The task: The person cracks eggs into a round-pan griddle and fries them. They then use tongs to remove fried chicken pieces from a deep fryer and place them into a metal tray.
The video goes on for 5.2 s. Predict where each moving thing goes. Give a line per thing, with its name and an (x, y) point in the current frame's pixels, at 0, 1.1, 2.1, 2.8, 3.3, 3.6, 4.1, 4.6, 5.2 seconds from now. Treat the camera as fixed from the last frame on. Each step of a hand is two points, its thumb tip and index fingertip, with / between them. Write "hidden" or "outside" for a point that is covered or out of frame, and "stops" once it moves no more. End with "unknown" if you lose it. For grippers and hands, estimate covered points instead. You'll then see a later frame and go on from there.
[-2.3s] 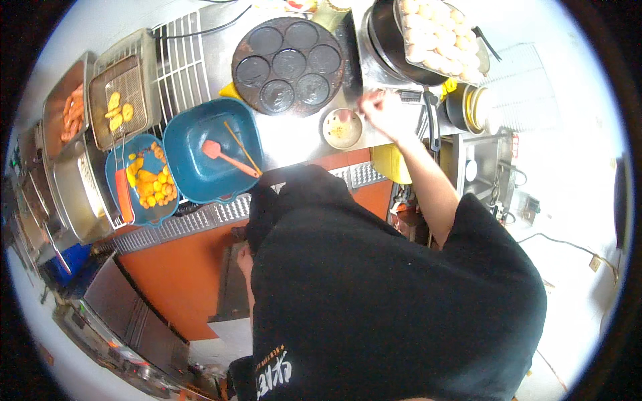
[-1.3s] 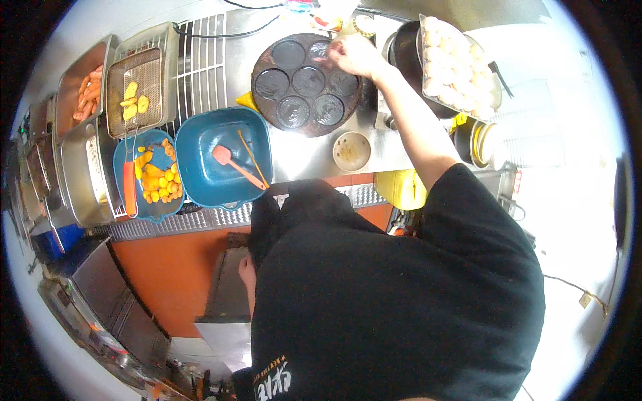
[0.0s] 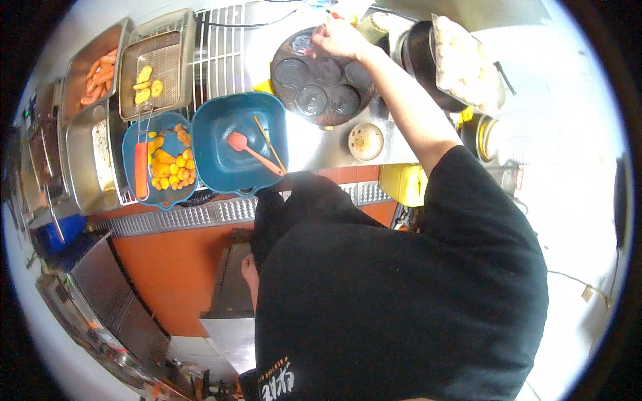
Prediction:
pink silicone brush: (314, 44) (367, 141) stops
white egg: hidden (474, 80) (351, 67) (340, 60) (335, 58) (346, 48) (380, 46) (308, 62) (188, 212)
beige egg: hidden (478, 86) (394, 48) (358, 60) (351, 58) (365, 56) (398, 52) hidden hidden
brown egg: hidden hidden (466, 88) (466, 88) (466, 88) (466, 88) (466, 88) (460, 87) (406, 96)
left hand: (250, 256)/(251, 255) (467, 97)/(470, 76) (343, 64)/(346, 62) (342, 66)/(334, 52) (335, 64)/(332, 52) (344, 59)/(347, 40) (373, 55)/(369, 37) (307, 73)/(300, 51) (193, 223)/(194, 218)
right hand: (311, 37)/(311, 40) (475, 95)/(481, 83) (395, 64)/(400, 47) (351, 66)/(345, 50) (346, 59)/(341, 49) (362, 53)/(356, 37) (390, 54)/(390, 36) (469, 73)/(476, 70) (456, 102)/(469, 96)

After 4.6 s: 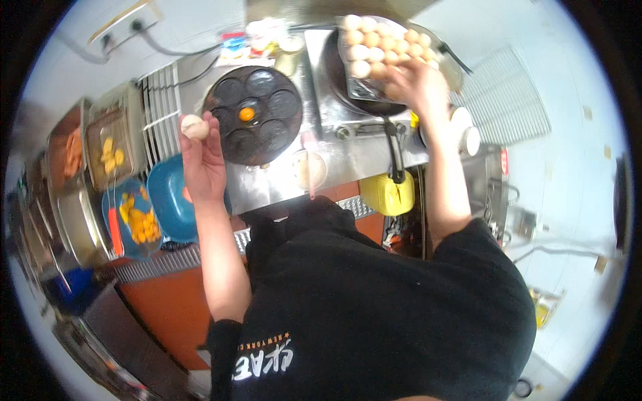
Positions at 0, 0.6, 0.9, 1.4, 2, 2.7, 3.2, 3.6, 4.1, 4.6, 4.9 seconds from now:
white egg: (195, 127) (165, 255) hidden hidden hidden hidden hidden hidden hidden hidden hidden
beige egg: hidden hidden hidden (287, 156) (299, 116) (292, 126) (314, 120) (339, 114) (346, 127) (355, 144) (264, 175)
brown egg: (394, 90) (329, 119) (301, 133) (252, 161) (272, 136) (274, 130) (276, 119) (275, 123) (180, 262) hidden hidden
brown egg: (418, 94) (418, 94) (418, 94) (418, 94) (418, 94) (418, 94) (418, 94) (418, 94) (385, 109) (336, 135) (243, 180)
left hand: (192, 140)/(189, 117) (170, 265)/(172, 260) (180, 264)/(182, 264) (239, 166)/(246, 154) (268, 134)/(274, 126) (279, 137)/(273, 123) (278, 131)/(283, 104) (287, 131)/(275, 112) (180, 277)/(174, 264) (172, 257)/(172, 254) (225, 180)/(236, 168)
right hand: (388, 73)/(401, 65) (380, 112)/(398, 100) (383, 121)/(402, 104) (270, 153)/(276, 156) (297, 123)/(292, 106) (286, 130)/(284, 119) (301, 123)/(293, 110) (327, 119)/(332, 102) (412, 92)/(418, 92) (338, 155)/(333, 125) (247, 179)/(248, 163)

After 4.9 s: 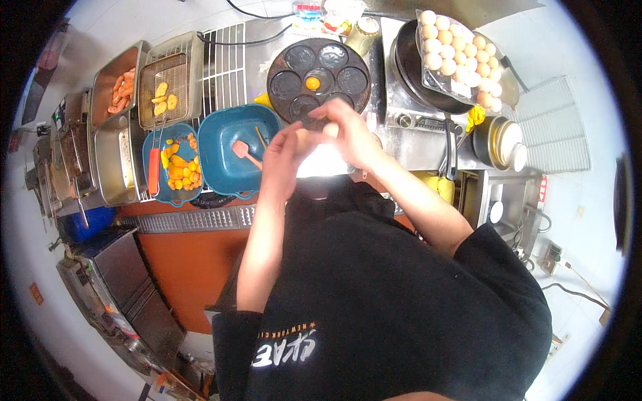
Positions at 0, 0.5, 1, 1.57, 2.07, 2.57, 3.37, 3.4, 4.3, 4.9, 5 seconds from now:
beige egg: (330, 129) (323, 106) (318, 89) (318, 95) (358, 86) (415, 78) hidden hidden (376, 58) (373, 59) (371, 61)
brown egg: (302, 137) (300, 117) (298, 101) (301, 100) (302, 91) (312, 90) (194, 199) (197, 196) hidden hidden hidden
brown egg: (485, 99) (485, 99) (485, 99) (485, 99) (485, 99) (485, 99) hidden hidden (336, 81) (338, 75) (336, 80)
left hand: (289, 129)/(300, 122) (287, 97)/(299, 90) (305, 101)/(299, 87) (306, 103)/(299, 88) (304, 97)/(303, 73) (315, 96)/(315, 77) (186, 215)/(193, 212) (188, 212)/(196, 211) (336, 69)/(342, 70) (345, 58)/(345, 61) (350, 60)/(345, 62)
right hand: (314, 129)/(316, 117) (306, 108)/(294, 89) (308, 97)/(301, 85) (313, 97)/(306, 88) (323, 90)/(312, 74) (400, 70)/(404, 65) (486, 83)/(501, 83) (487, 83)/(502, 82) (381, 69)/(381, 49) (374, 62)/(367, 49) (371, 66)/(364, 52)

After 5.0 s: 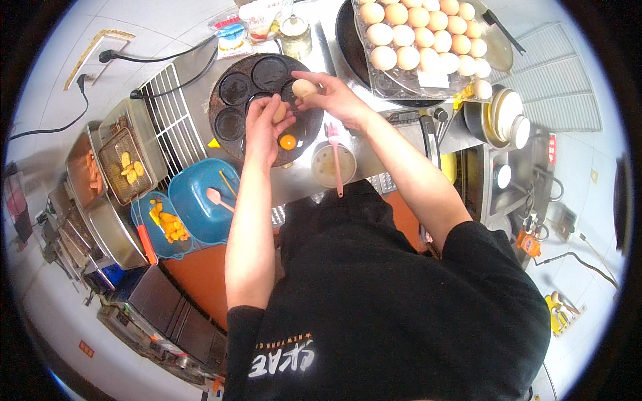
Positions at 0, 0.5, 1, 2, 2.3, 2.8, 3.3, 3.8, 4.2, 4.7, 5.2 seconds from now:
beige egg: (304, 88) (293, 94) (290, 95) (268, 100) (201, 230) (199, 248) hidden hidden hidden hidden hidden
brown egg: (279, 111) (284, 109) (282, 109) (273, 135) (214, 258) (204, 273) (218, 186) (215, 139) (211, 137) (213, 138) (185, 154)
white egg: (483, 89) (483, 89) (483, 89) (483, 89) (438, 97) (333, 127) (234, 168) (217, 118) (220, 121) (215, 126) (183, 138)
left hand: (277, 98)/(275, 98) (296, 101)/(286, 87) (294, 102)/(286, 88) (262, 112)/(261, 92) (196, 238)/(208, 223) (196, 259)/(200, 253) (195, 200)/(210, 186) (191, 143)/(209, 133) (213, 133)/(205, 124) (210, 135)/(203, 126) (181, 154)/(168, 139)
right hand: (304, 98)/(294, 77) (301, 99)/(291, 85) (306, 97)/(290, 81) (396, 89)/(405, 70) (477, 96)/(495, 94) (420, 126)/(424, 100) (225, 191)/(217, 169) (209, 130)/(201, 114) (216, 134)/(208, 120) (222, 130)/(204, 122) (186, 146)/(141, 148)

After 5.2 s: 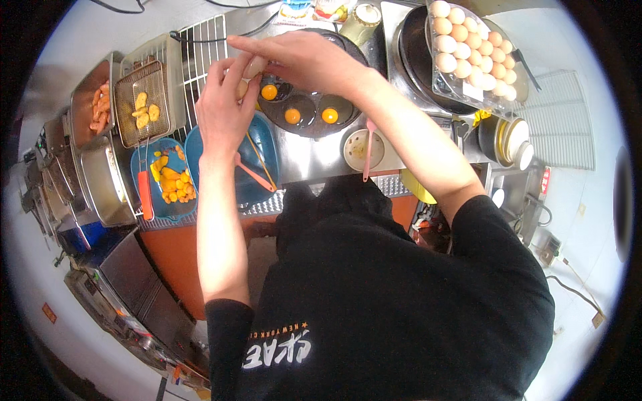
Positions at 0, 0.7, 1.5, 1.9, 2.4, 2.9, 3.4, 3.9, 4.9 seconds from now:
brown egg: (242, 89) (202, 211) (202, 252) (246, 101) (281, 37) (273, 42) (273, 44) (267, 21) (205, 237)
white egg: (256, 66) (177, 202) hidden hidden hidden hidden hidden hidden hidden
cream egg: (445, 62) (446, 56) (426, 86) (303, 86) (303, 25) (292, 32) (281, 42) (278, 13) (196, 222)
light brown egg: (461, 68) (461, 68) (461, 68) (461, 68) (461, 68) (461, 68) (461, 68) (461, 68) (402, 72)
left hand: (254, 79)/(248, 57) (179, 213)/(178, 190) (186, 246)/(193, 240) (229, 98)/(248, 92) (266, 30)/(281, 29) (270, 27)/(276, 29) (286, 41)/(279, 29) (281, 17)/outside (193, 233)/(196, 226)
right hand: (268, 70)/(231, 44) (448, 67)/(448, 53) (422, 117)/(412, 97) (292, 101)/(290, 78) (309, 18)/(303, 4) (300, 19)/(290, 16) (294, 35)/(285, 24) (302, 9)/outside (489, 64)/(491, 56)

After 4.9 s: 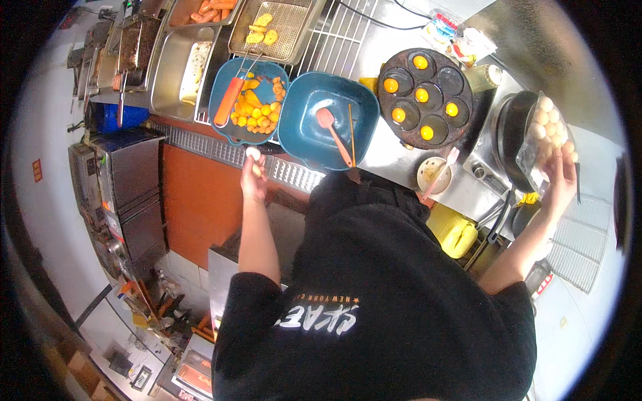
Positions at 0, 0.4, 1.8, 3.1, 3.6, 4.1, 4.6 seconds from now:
brown egg: (257, 169) (323, 138) (458, 70) (358, 134) hidden hidden hidden
light brown egg: (499, 127) (480, 118) (459, 71) (358, 106) hidden hidden hidden
left hand: (248, 159)/(254, 155) (312, 134)/(321, 122) (466, 73)/(468, 62) (352, 116)/(360, 95) (250, 163)/(249, 158) (364, 168)/(374, 147) (255, 205)/(252, 205)
right hand: (557, 152)/(559, 148) (496, 122)/(490, 106) (472, 79)/(474, 66) (496, 122)/(499, 102) (307, 205)/(306, 189) (436, 190)/(449, 176) (548, 162)/(557, 165)

